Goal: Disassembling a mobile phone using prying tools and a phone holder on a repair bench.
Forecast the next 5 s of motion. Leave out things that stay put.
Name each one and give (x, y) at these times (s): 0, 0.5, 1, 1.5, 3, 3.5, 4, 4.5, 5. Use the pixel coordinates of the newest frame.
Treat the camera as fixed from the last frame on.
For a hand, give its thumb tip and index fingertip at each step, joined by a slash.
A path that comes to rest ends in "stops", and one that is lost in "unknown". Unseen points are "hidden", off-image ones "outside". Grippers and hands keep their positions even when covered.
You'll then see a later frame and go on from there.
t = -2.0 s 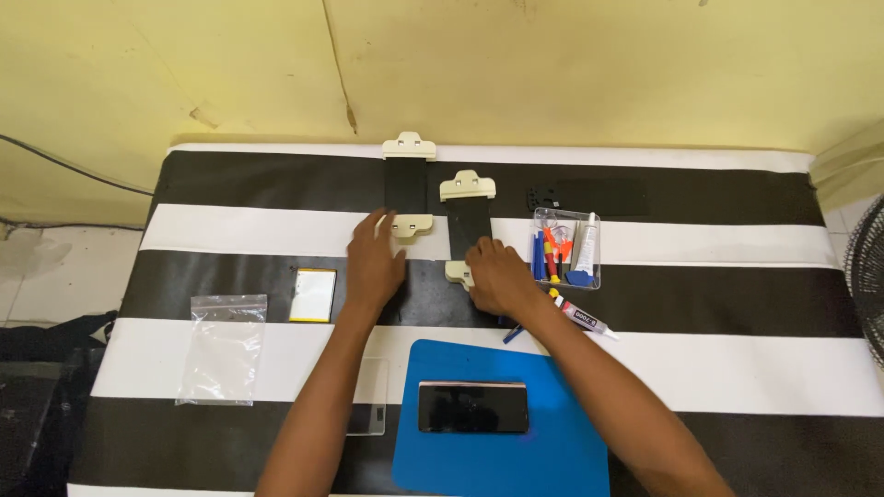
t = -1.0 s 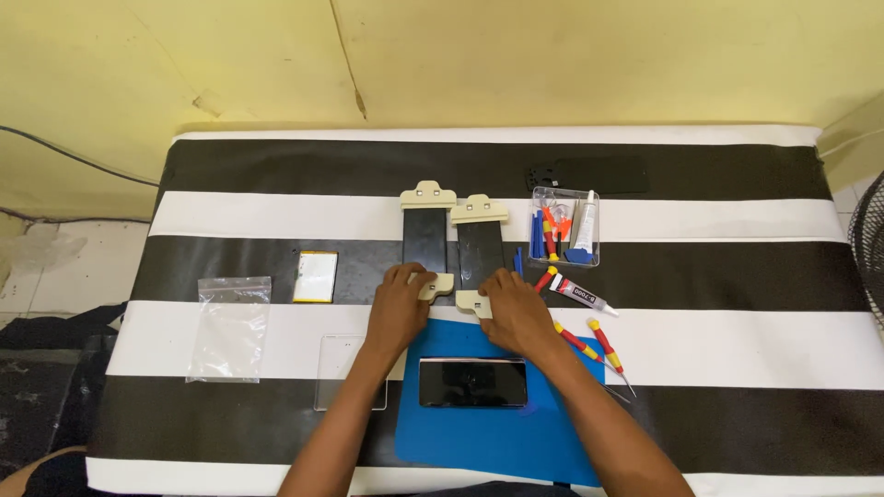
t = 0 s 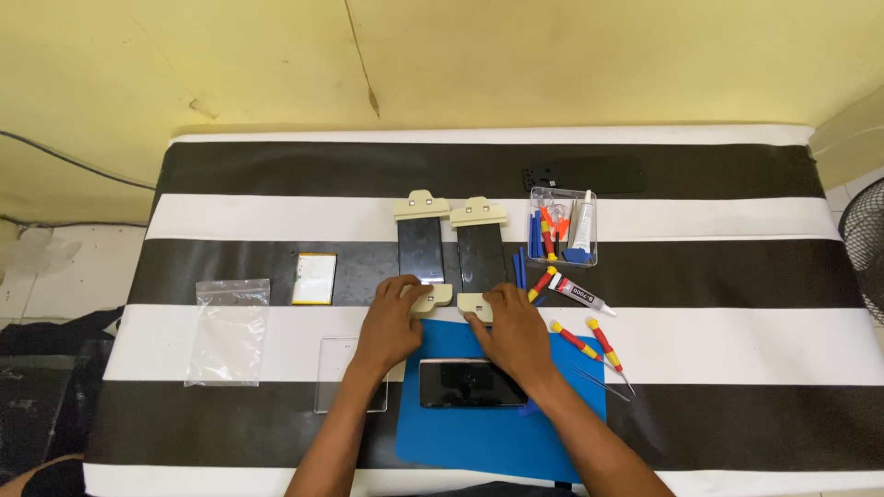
left hand: (411, 321)/(431, 291) (445, 266)/(400, 234) (454, 272)/(413, 238) (453, 269)/(414, 235) (458, 414)/(456, 341) (483, 391)/(475, 390) outside (413, 429)/(443, 382) (457, 415)/(455, 352)
right hand: (472, 314)/(485, 298) (456, 271)/(497, 227) (467, 260)/(507, 222) (468, 266)/(506, 222) (545, 457)/(528, 340) (432, 448)/(458, 331) (477, 386)/(524, 356) (547, 473)/(510, 443) (508, 415)/(513, 352)

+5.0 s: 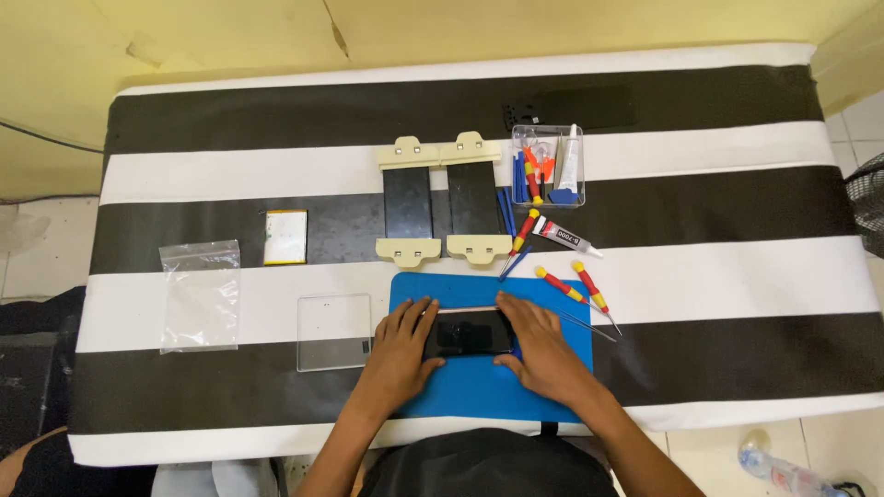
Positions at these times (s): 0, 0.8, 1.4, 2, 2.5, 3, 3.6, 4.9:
bronze folding smartphone: (467, 333) (478, 349) (483, 348) (475, 360) (454, 348) (448, 346) (478, 352) (456, 342)
left hand: (443, 366)/(437, 305) (488, 392)/(472, 334) (501, 389)/(469, 332) (475, 365)/(470, 329) (463, 359)/(463, 328) (467, 359)/(469, 335) (458, 359)/(458, 357) (439, 302)/(450, 275)
right hand: (493, 363)/(497, 301) (491, 319)/(486, 278) (495, 317)/(479, 281) (463, 333)/(452, 289) (443, 354)/(440, 297) (448, 351)/(440, 304) (485, 324)/(485, 347) (466, 343)/(465, 355)

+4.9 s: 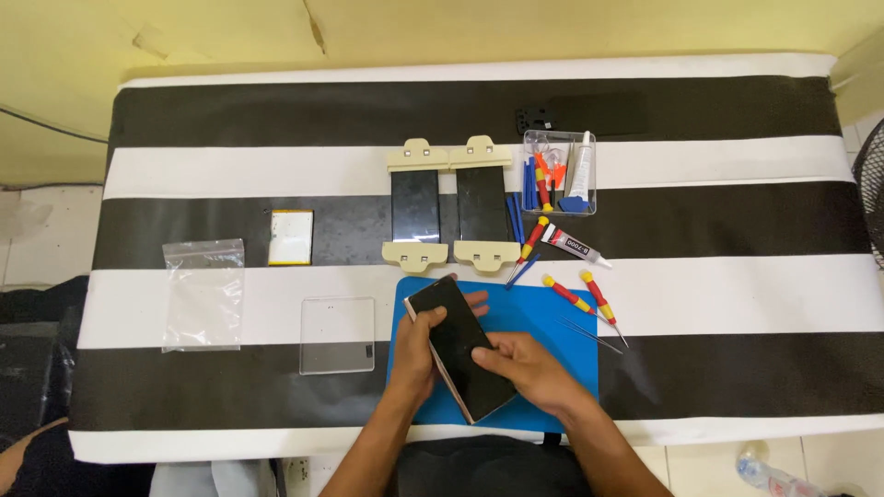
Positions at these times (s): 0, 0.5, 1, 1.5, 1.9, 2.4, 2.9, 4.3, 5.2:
bronze folding smartphone: (461, 348) (452, 324) (427, 318) (426, 318) (427, 332) (434, 334) (437, 335) (467, 346) (467, 344)
blue plastic opening pick: hidden hidden hidden hidden (514, 357) (517, 357) (525, 360) (507, 303) (503, 300)
left hand: (446, 307)/(457, 279) (469, 320)/(469, 301) (417, 297)/(432, 275) (422, 299)/(428, 279) (428, 319)/(439, 284) (415, 313)/(447, 295) (409, 308)/(451, 300) (480, 319)/(477, 326) (480, 320)/(477, 326)
right hand: (471, 350)/(470, 361) (459, 363)/(468, 326) (486, 365)/(474, 346) (473, 368)/(467, 359) (567, 313)/(564, 308) (509, 363)/(519, 337) (513, 360)/(516, 357) (504, 310)/(511, 296) (502, 307)/(505, 294)

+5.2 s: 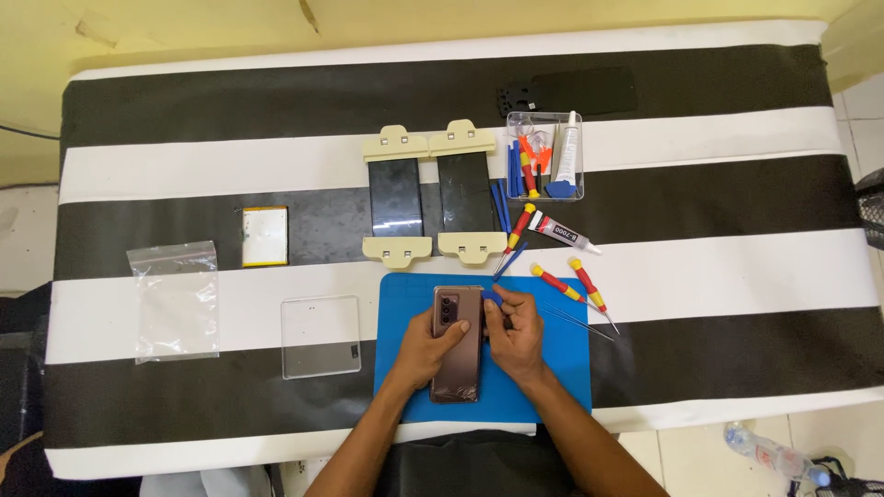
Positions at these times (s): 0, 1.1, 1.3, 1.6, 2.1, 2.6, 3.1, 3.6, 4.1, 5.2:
blue plastic opening pick: (492, 297) (481, 306) (482, 308) (480, 318) (480, 360) (483, 372) (485, 319) (487, 320) (480, 333) (483, 351)
left hand: (469, 318)/(466, 325) (466, 318)/(461, 328) (467, 318)/(462, 328) (472, 317)/(469, 323) (471, 320)/(474, 310) (467, 321)/(474, 298) (468, 314)/(462, 327) (466, 313)/(465, 321) (465, 299)/(462, 307) (453, 296)/(465, 295)
right hand: (491, 303)/(494, 290) (480, 310)/(480, 304) (482, 314)/(481, 309) (478, 324)/(476, 321) (478, 371)/(478, 362) (482, 380)/(482, 371) (484, 322)/(481, 314) (485, 325)/(482, 314) (479, 337)/(477, 327) (485, 355)/(476, 339)

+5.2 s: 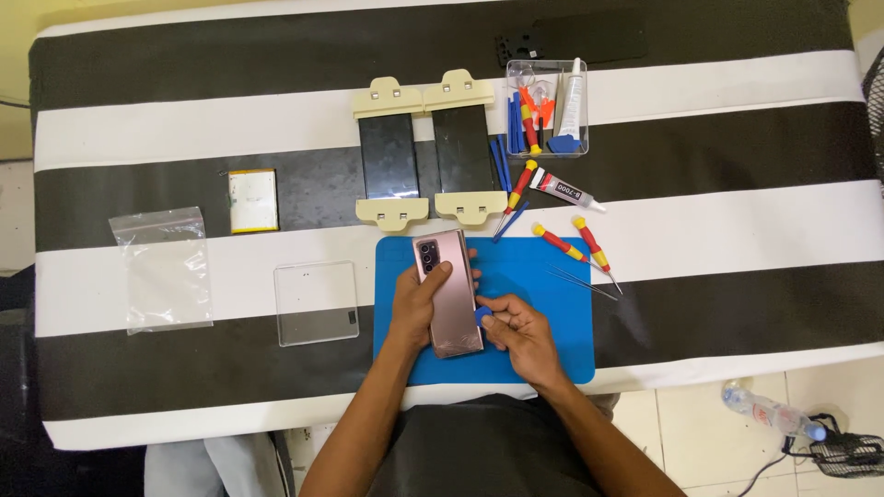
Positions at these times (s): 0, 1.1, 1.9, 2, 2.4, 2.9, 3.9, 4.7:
bronze folding smartphone: (449, 294) (445, 286) (445, 283) (446, 283) (446, 280) stops
blue plastic opening pick: (483, 315) (486, 334) (502, 320) (501, 322) (495, 326) stops
left hand: (452, 258)/(464, 258) (443, 255)/(455, 246) (416, 266)/(433, 238) (420, 264)/(437, 237) (426, 260)/(445, 235) (420, 257)/(442, 237) (423, 251)/(445, 230) (411, 254)/(437, 230)
right hand: (485, 319)/(477, 303) (493, 335)/(482, 318) (504, 325)/(506, 291) (503, 326)/(506, 291) (498, 330)/(499, 293) (494, 331)/(495, 293) (489, 337)/(498, 291) (493, 329)/(501, 287)

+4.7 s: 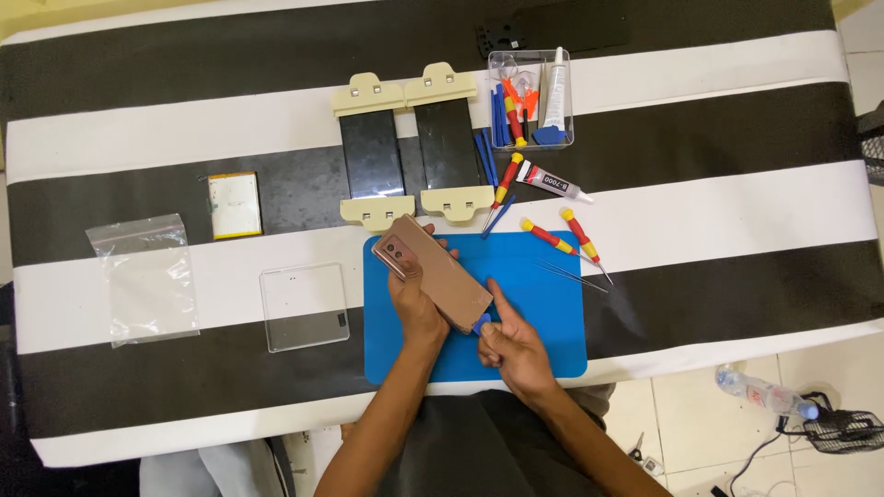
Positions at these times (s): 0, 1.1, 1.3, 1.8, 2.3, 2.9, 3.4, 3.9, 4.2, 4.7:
bronze folding smartphone: (434, 275) (420, 277) (421, 280) (431, 288) (439, 298) stops
blue plastic opening pick: (481, 324) (476, 319) (472, 321) (475, 317) (469, 323) (473, 317) (460, 316) (442, 326) (441, 325) (435, 322)
left hand: (398, 254)/(424, 229) (363, 287)/(389, 242) (388, 293)/(383, 252) (422, 311)/(392, 267) (449, 328)/(430, 287) (443, 314)/(386, 274) (439, 314)/(396, 283) (451, 317)/(450, 303) (448, 324)/(448, 297) (430, 321)/(386, 266)
right hand: (485, 326)/(492, 283) (480, 322)/(490, 281) (478, 322)/(487, 281) (479, 319)/(489, 283) (474, 323)/(498, 283) (474, 323)/(480, 312) (465, 332)/(469, 334) (448, 341)/(453, 346) (449, 340)/(453, 338) (446, 335)/(448, 330)

